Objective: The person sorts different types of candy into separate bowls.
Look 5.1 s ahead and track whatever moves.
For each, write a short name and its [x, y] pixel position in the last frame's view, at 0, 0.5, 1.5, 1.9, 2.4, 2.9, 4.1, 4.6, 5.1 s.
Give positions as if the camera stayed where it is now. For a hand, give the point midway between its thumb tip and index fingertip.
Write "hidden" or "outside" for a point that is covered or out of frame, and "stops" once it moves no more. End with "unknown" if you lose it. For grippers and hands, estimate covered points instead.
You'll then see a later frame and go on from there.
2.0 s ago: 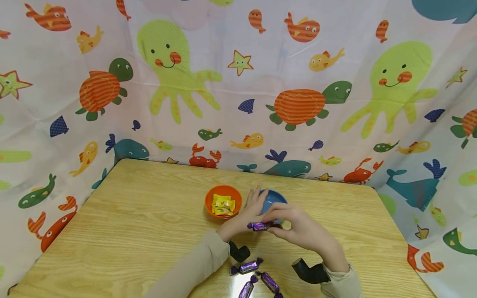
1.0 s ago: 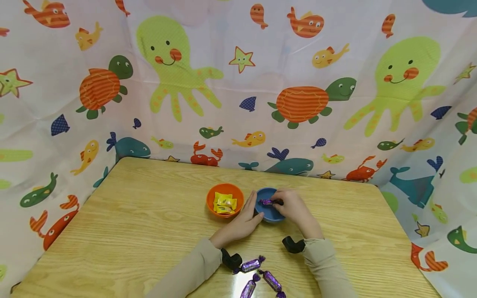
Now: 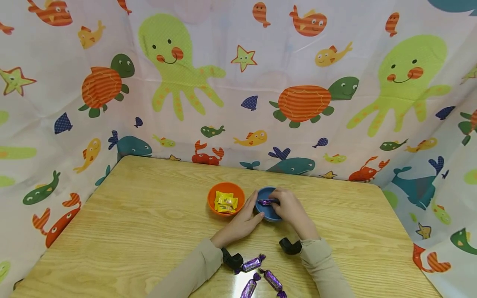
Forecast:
purple wrapped candy: [252, 264] [252, 264] [250, 264] [251, 264] [258, 257] [272, 229] [269, 207] stops
right hand: [271, 200] [268, 207] [252, 263] [254, 262] [263, 255] [275, 229] [272, 207] stops

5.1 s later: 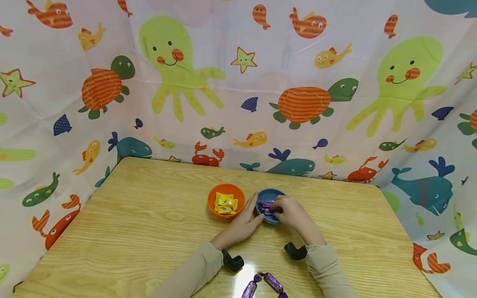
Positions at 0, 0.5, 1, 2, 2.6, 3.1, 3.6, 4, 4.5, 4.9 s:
purple wrapped candy: [250, 289] [250, 289] [250, 289] [246, 291] [249, 283] [260, 241] [271, 204] stops
right hand: [273, 211] [269, 210] [260, 237] [244, 293] [249, 281] [263, 239] [273, 205] stops

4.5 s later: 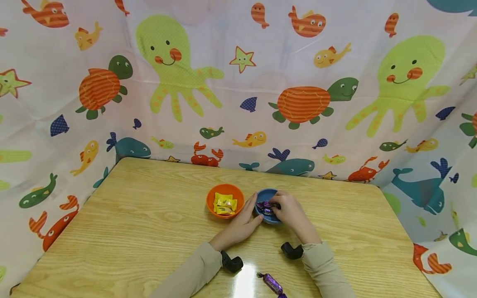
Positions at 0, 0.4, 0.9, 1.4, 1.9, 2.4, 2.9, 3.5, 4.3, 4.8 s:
purple wrapped candy: [272, 284] [272, 284] [272, 284] [272, 284] [272, 284] [271, 283] [265, 270] [273, 231] [272, 208] [269, 209]
right hand: [271, 204] [273, 203] [274, 211] [271, 245] [271, 284] [277, 284] [270, 270] [275, 231] [274, 210] [273, 211]

